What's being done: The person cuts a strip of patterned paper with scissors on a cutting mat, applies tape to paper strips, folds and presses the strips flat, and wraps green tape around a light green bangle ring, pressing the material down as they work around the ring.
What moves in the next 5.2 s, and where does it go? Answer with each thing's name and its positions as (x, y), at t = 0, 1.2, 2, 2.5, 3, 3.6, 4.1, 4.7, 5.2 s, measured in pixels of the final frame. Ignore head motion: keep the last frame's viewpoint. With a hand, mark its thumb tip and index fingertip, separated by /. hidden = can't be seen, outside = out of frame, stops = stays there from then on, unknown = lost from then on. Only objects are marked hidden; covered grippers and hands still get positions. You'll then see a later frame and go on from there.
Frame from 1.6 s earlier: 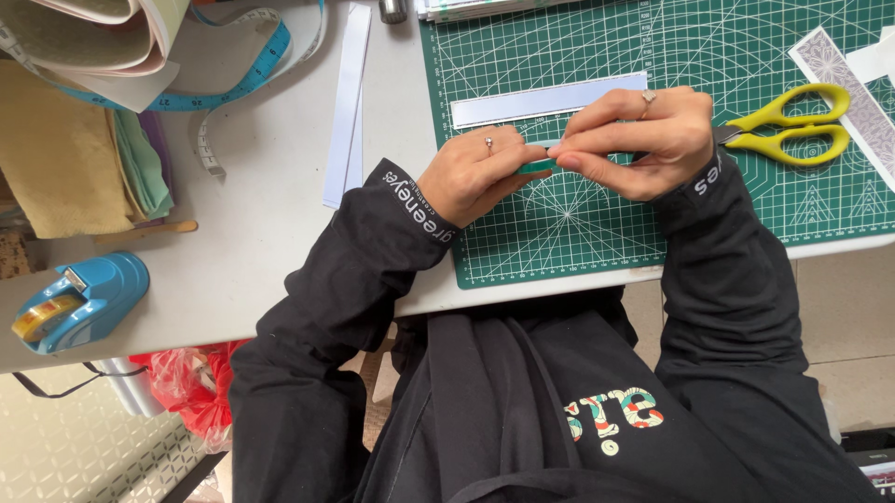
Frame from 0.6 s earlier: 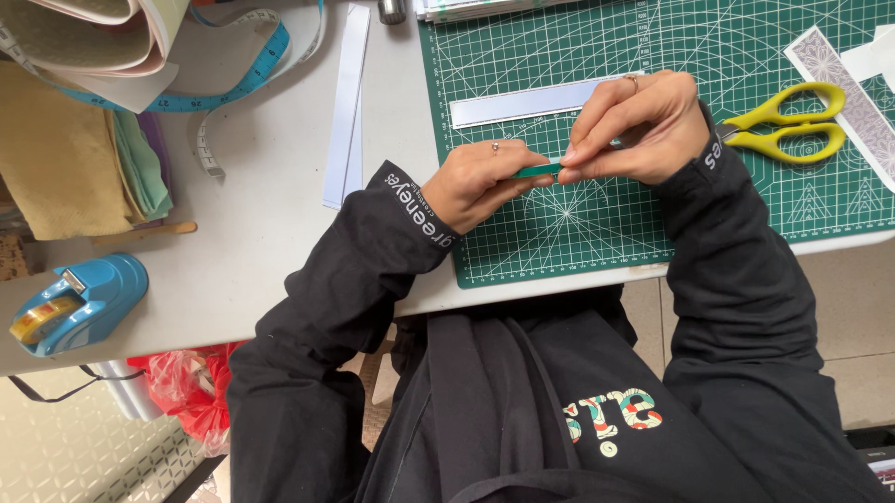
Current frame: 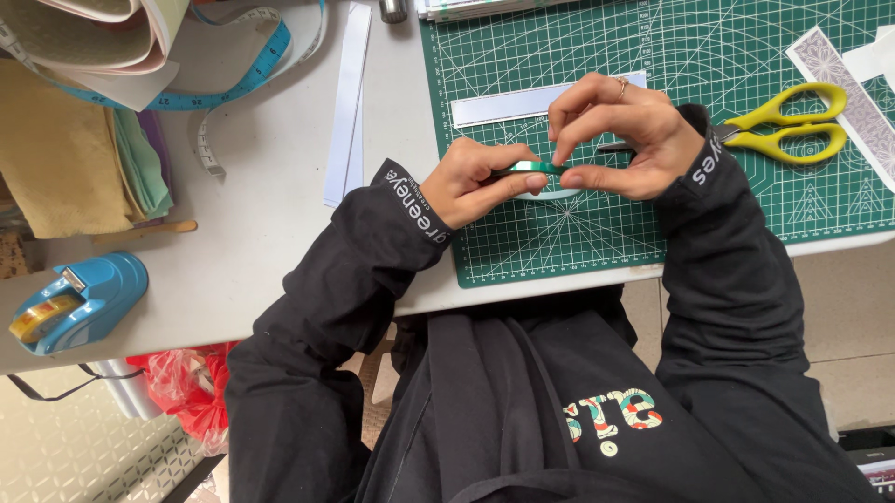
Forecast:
thin green tape roll: (540, 176) (555, 200) (541, 181) (537, 183) (536, 184) (520, 182) (495, 179) (477, 197) (478, 201)
left hand: (538, 182)/(538, 187) (560, 215)/(558, 200) (545, 183)/(534, 192) (534, 185)/(525, 190) (539, 190)/(542, 181) (525, 170)/(536, 148) (468, 152)/(474, 120) (444, 193)/(461, 141) (456, 186)/(464, 110)
right hand: (567, 189)/(560, 159) (592, 189)/(599, 181) (574, 183)/(564, 160) (570, 184)/(565, 158) (566, 184)/(574, 164) (564, 166)/(557, 144) (589, 92)/(594, 89) (486, 80)/(495, 72) (484, 89)/(491, 80)

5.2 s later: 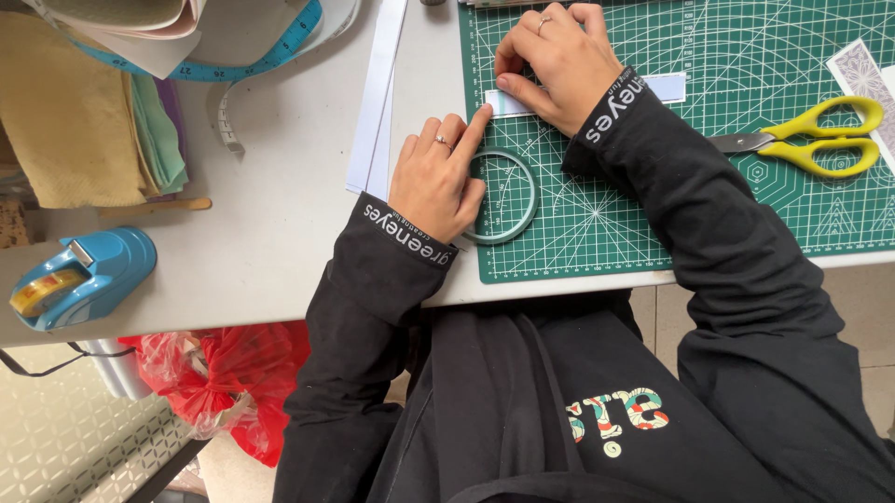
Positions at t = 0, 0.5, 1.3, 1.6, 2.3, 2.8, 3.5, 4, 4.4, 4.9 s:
thin green tape roll: (494, 196) (492, 196) (494, 197) (491, 193) (493, 193) (496, 197) (500, 196) (501, 214) (531, 231) (544, 231)
yellow-green handled scissors: (775, 141) (775, 141) (775, 141) (775, 141) (772, 137) (713, 140) (646, 124) (773, 156) (802, 172) (802, 172)
left hand: (471, 179)/(487, 102) (469, 183)/(484, 103) (469, 182)/(484, 102) (469, 179)/(482, 101) (467, 173)/(478, 136) (469, 180)/(490, 130) (474, 183)/(495, 139) (482, 193)/(525, 161) (525, 206)/(572, 190) (518, 205)/(566, 184)
right hand: (506, 82)/(513, 73) (517, 64)/(521, 44) (507, 110)/(507, 84) (509, 108)/(510, 83) (848, 158)/(853, 138) (765, 165)/(794, 121) (696, 119)/(721, 101) (809, 174)/(829, 150) (626, 220)/(622, 193) (595, 198)/(602, 191)

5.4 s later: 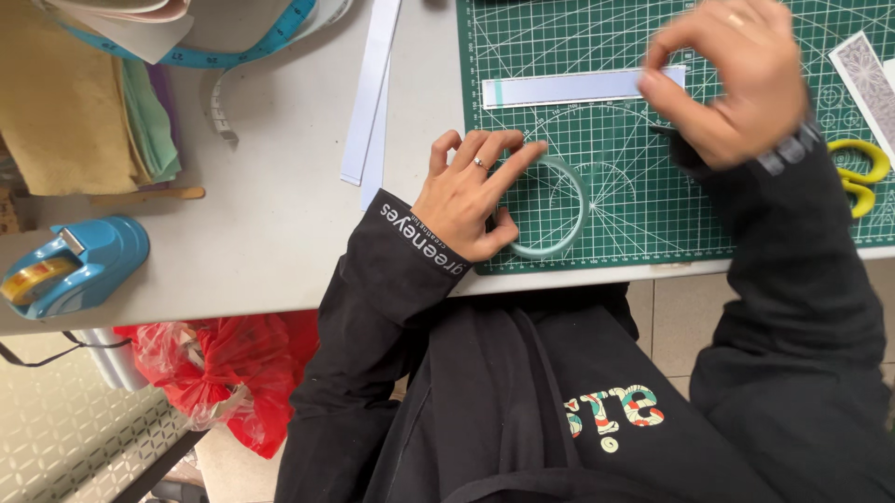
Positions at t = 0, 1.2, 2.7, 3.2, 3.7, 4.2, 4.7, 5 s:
yellow-green handled scissors: (843, 173) (843, 173) (843, 173) (843, 173) (843, 173) (778, 169) (742, 148) (709, 124)
left hand: (493, 222)/(536, 141) (497, 217)/(528, 142) (494, 206)/(533, 148) (494, 205)/(534, 148) (490, 201)/(531, 141) (483, 189)/(534, 143) (480, 181)/(530, 140) (484, 180)/(533, 144)
right hand: (658, 82)/(673, 81) (573, 69)/(587, 63) (560, 74)/(575, 36) (567, 101)/(585, 76) (570, 96)/(587, 59) (841, 209)/(845, 180) (802, 160)/(810, 128) (755, 134)/(780, 101)

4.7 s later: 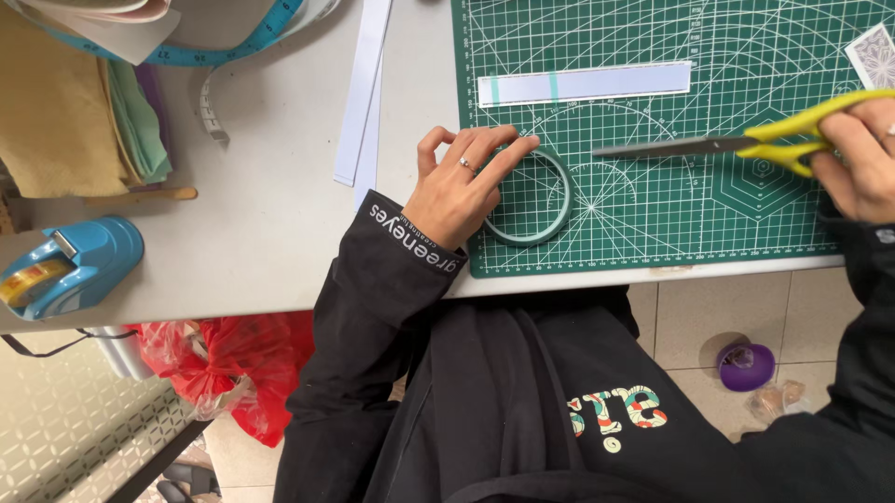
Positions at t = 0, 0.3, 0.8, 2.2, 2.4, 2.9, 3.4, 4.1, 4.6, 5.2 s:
thin green tape roll: (527, 196) (530, 195) (532, 195) (541, 220) (542, 221) (577, 193) (576, 201) stops
yellow-green handled scissors: (751, 142) (717, 118) (700, 114) (833, 166) stops
left hand: (480, 175)/(531, 135) (484, 175)/(535, 139) (484, 182)/(529, 152) (525, 209)/(550, 195) (525, 206)/(552, 193) (532, 214)/(551, 136) (533, 216)/(563, 166) stops
right hand: (815, 153)/(824, 120) (766, 126)/(794, 92) (741, 107)/(766, 86) (576, 188)/(569, 168) (577, 187)/(575, 173) (696, 26)/(700, 34) (623, 57)/(630, 45) (630, 70)/(647, 26) (626, 76)/(633, 53) (638, 90)/(650, 71)

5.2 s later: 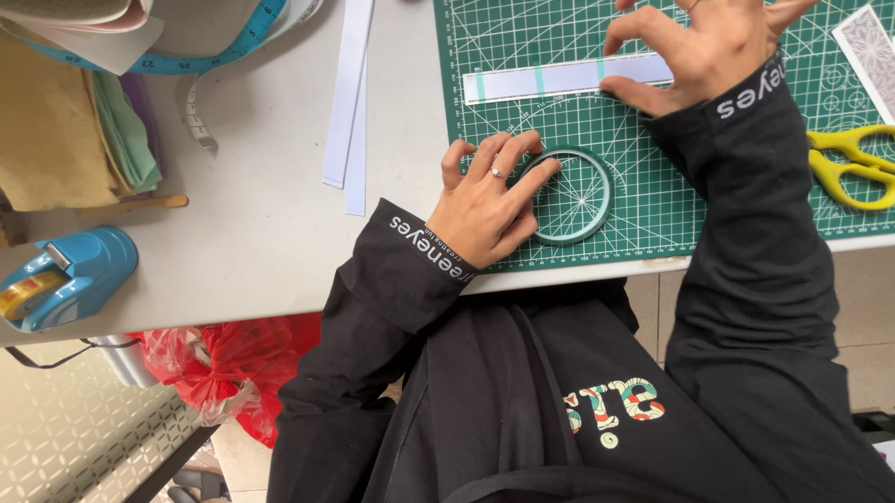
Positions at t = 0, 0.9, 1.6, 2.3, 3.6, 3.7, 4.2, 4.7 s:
yellow-green handled scissors: (817, 149) (817, 149) (817, 149) (808, 145) (758, 99) (758, 102) (855, 127) (889, 137)
left hand: (526, 212)/(552, 162) (527, 215)/(553, 164) (529, 214)/(554, 162) (592, 242)/(598, 148) (586, 235)/(586, 157) (585, 240)/(586, 160) (578, 246)/(588, 179) (571, 245)/(592, 196)
right hand: (630, 80)/(640, 61) (609, 68)/(590, 71) (600, 52)/(564, 64) (875, 154)/(871, 130) (822, 89)/(830, 62) (826, 96)/(831, 70) (823, 165)/(825, 134) (622, 145)/(607, 130)

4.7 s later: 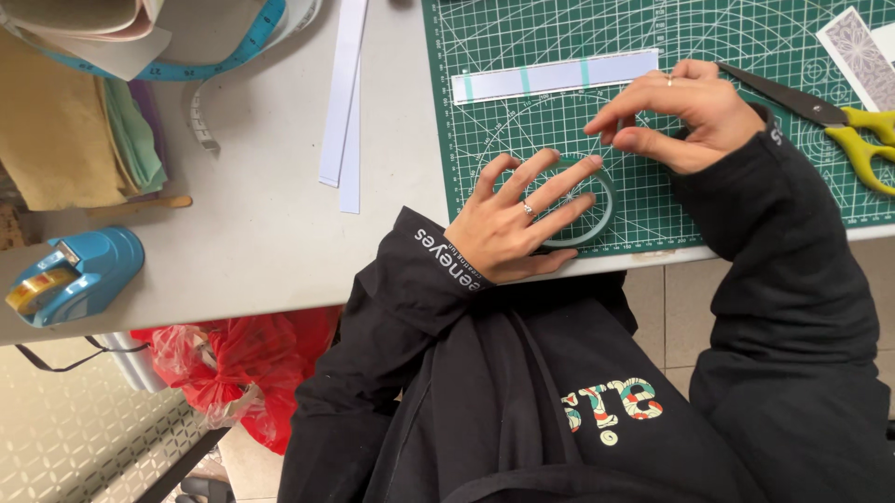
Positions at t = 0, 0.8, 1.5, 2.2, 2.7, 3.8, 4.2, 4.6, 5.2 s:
thin green tape roll: (569, 203) (569, 205) (573, 198) (611, 168) (642, 172) (619, 189) stops
left hand: (568, 246)/(585, 196) (569, 249)/(585, 199) (573, 249)/(561, 208) (567, 239)/(583, 198) (619, 179)/(639, 117) (586, 194)/(646, 131) (600, 158)/(618, 101) stops
right hand: (614, 146)/(599, 131) (617, 148)/(612, 142) (617, 133)/(621, 124) (679, 29)/(680, 28) (645, 44)/(650, 40) (659, 59)/(661, 34) (650, 83)/(651, 68) (646, 98)/(654, 87) (659, 108)/(663, 95)

